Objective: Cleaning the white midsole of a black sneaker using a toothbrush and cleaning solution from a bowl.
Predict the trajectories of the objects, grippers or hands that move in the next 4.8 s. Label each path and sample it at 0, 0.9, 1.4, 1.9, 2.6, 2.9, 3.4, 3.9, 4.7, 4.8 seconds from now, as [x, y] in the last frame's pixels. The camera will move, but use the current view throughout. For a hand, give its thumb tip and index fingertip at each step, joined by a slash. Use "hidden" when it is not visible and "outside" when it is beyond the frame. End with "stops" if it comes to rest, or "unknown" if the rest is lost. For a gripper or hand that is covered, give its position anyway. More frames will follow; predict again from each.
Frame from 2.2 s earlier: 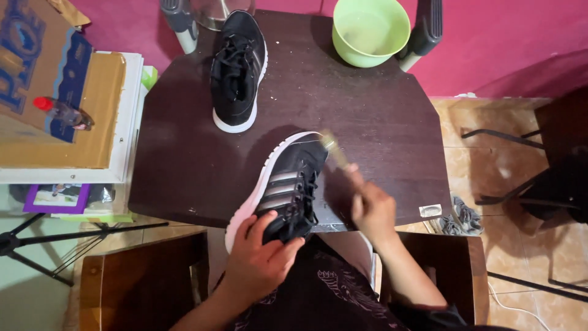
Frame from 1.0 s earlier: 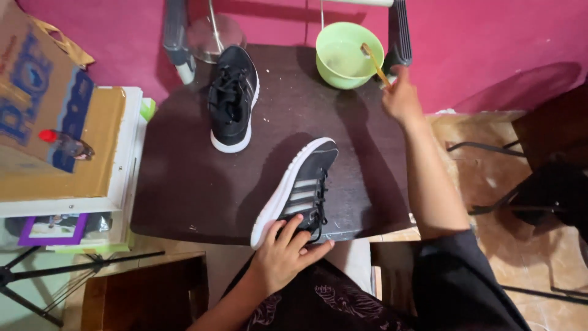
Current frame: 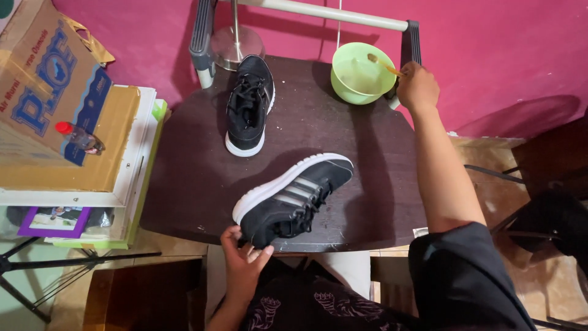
black sneaker with white midsole: [292, 198] [283, 172] [293, 181] [297, 186] [316, 186] [318, 193] [319, 194] [319, 191] stops
yellow toothbrush: [388, 66] [386, 78] [397, 76] [399, 81] [314, 213] [326, 204] [307, 220] [313, 224] [351, 200] [323, 222]
left hand: [269, 248]/[242, 230] [249, 197]/[222, 176] [270, 229]/[245, 203] [280, 232]/[260, 210] [286, 219]/[260, 189] [294, 220]/[267, 189] stops
right hand: [409, 79]/[402, 74] [395, 104]/[391, 88] [401, 106]/[401, 86] [401, 107]/[407, 87] [346, 248]/[333, 236] [359, 237]/[339, 220] [352, 246]/[329, 234] [355, 244]/[334, 236] [370, 239]/[359, 219] [351, 256]/[339, 239]

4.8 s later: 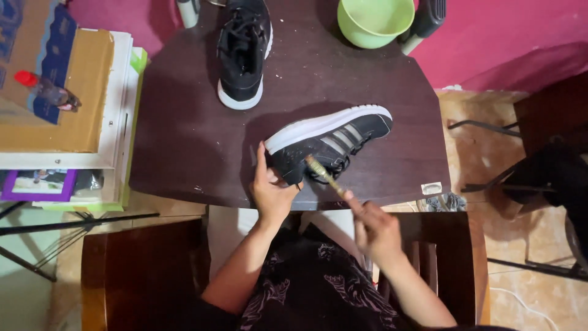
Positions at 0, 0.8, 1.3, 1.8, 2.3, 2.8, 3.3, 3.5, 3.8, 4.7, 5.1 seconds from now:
black sneaker with white midsole: [325, 143] [325, 139] [318, 137] [318, 136] [319, 136] [319, 134] [320, 134] [322, 132] stops
yellow toothbrush: [331, 180] [374, 146] [348, 170] [355, 165] [346, 170] [351, 162] [378, 141] [378, 142] [358, 151] [373, 127] [370, 133]
left hand: [302, 178]/[266, 144] [297, 177]/[259, 148] [291, 176]/[254, 150] [288, 175]/[253, 150] [290, 173]/[256, 147] [288, 172]/[257, 147] [290, 169]/[258, 144] [295, 167]/[260, 144] stops
right hand: [360, 214]/[347, 197] [390, 182]/[382, 167] [374, 193]/[363, 184] [382, 190]/[371, 180] [371, 193]/[359, 185] [377, 186]/[366, 176] [389, 174]/[387, 158] [389, 174]/[388, 157] [378, 181]/[372, 166] [394, 151]/[386, 140] [391, 157]/[386, 144]

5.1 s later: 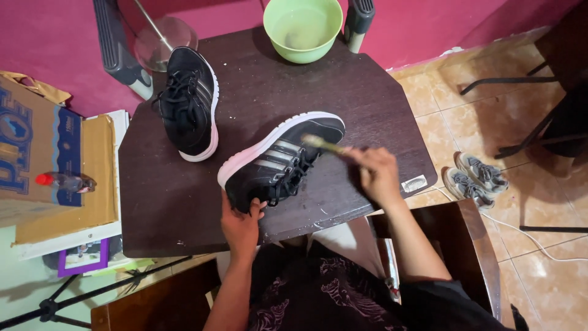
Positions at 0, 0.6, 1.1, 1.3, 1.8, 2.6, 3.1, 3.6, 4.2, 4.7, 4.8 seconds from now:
black sneaker with white midsole: [279, 159] [279, 158] [281, 160] [280, 161] [280, 160] [284, 170] stops
yellow toothbrush: [330, 147] [305, 158] [306, 163] [289, 181] [298, 170] [368, 122] [362, 158] [342, 161] [303, 189] [345, 188] [341, 187]
left hand: [257, 200]/[223, 187] [258, 200]/[221, 187] [256, 201]/[221, 187] [258, 202]/[222, 186] [259, 201]/[222, 187] [261, 206]/[220, 187] stops
right hand: [359, 164]/[347, 155] [340, 180]/[324, 169] [334, 198]/[330, 199] [325, 214]/[310, 199] [334, 200]/[316, 184] [394, 164]/[380, 142] [377, 195]/[373, 174] [368, 199]/[355, 177] [335, 212]/[320, 200] [376, 220]/[363, 196] [375, 219]/[361, 195]

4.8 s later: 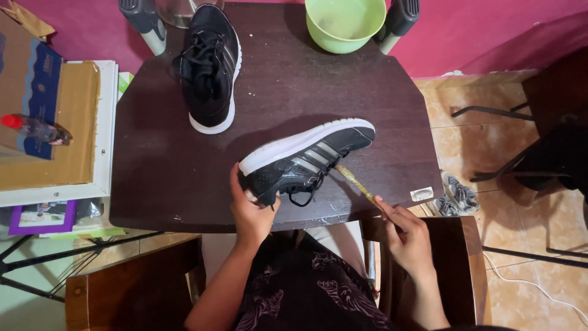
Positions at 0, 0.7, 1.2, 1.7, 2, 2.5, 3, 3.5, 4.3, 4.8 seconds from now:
yellow toothbrush: [359, 186] [347, 164] [339, 163] [347, 165] [330, 178] [292, 210] [289, 195] [288, 174] [376, 145] [377, 145]
left hand: [279, 194]/[238, 165] [276, 194]/[238, 165] [278, 192]/[238, 164] [279, 198]/[240, 167] [276, 199]/[240, 168] [283, 207]/[242, 168] [281, 200]/[240, 169] stops
right hand: [388, 222]/[379, 198] [362, 207]/[354, 183] [367, 205]/[354, 183] [370, 207]/[359, 191] [358, 221]/[345, 197] [328, 236]/[311, 218] [328, 226]/[308, 207] [319, 215]/[303, 193] [386, 191]/[381, 165] [386, 192]/[382, 163]

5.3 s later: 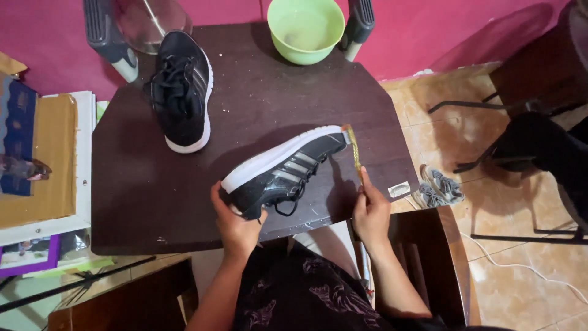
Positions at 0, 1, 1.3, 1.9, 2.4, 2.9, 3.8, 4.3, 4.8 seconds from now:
black sneaker with white midsole: [283, 169] [280, 165] [280, 164] [279, 163] [279, 163] [277, 163] [283, 138] [282, 135] [278, 134]
yellow toothbrush: [356, 154] [344, 157] [334, 158] [352, 154] [343, 156] [355, 154] [402, 153] [402, 169] [318, 211]
left hand: [262, 210]/[219, 185] [260, 206]/[220, 183] [259, 204]/[219, 184] [258, 204]/[218, 184] [258, 204]/[218, 183] [256, 203]/[218, 184] [227, 121]/[205, 122] [267, 88]/[245, 66] [307, 163]/[313, 156]
right hand: [364, 195]/[361, 172] [350, 199]/[350, 176] [344, 202]/[346, 176] [355, 194]/[359, 169] [343, 201]/[351, 174] [358, 194]/[361, 167] [398, 191]/[405, 171] [401, 203]/[408, 184] [342, 235]/[333, 224]

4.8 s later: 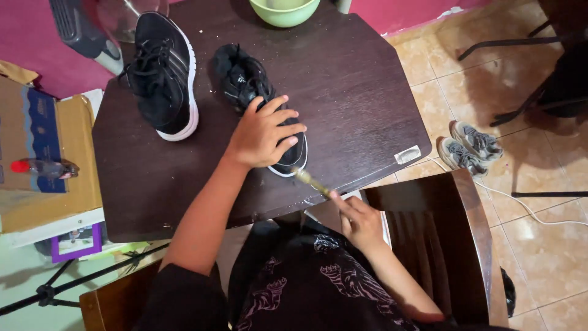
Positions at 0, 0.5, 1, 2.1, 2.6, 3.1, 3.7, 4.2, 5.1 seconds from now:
black sneaker with white midsole: [260, 110] [260, 111] [252, 109] [252, 112] [253, 112] [256, 111] [254, 113] [242, 113] [255, 111]
yellow toothbrush: [318, 186] [322, 181] [341, 153] [337, 126] [335, 130] [332, 134] [316, 158] [308, 148] [296, 93]
left hand: [295, 138]/[302, 129] [297, 127]/[295, 128] [300, 100]/[293, 105] [296, 98]/[292, 101] [295, 99]/[292, 101] [295, 96]/[294, 101] [296, 99]/[293, 102] [226, 127]/[218, 109] [226, 101]/[218, 62]
right hand: [345, 208]/[334, 199] [343, 207]/[335, 194] [348, 196]/[347, 174] [339, 173]/[341, 145] [335, 178]/[337, 150] [335, 184]/[339, 152] [328, 205]/[327, 178] [328, 193]/[321, 165] [293, 146]/[305, 109]

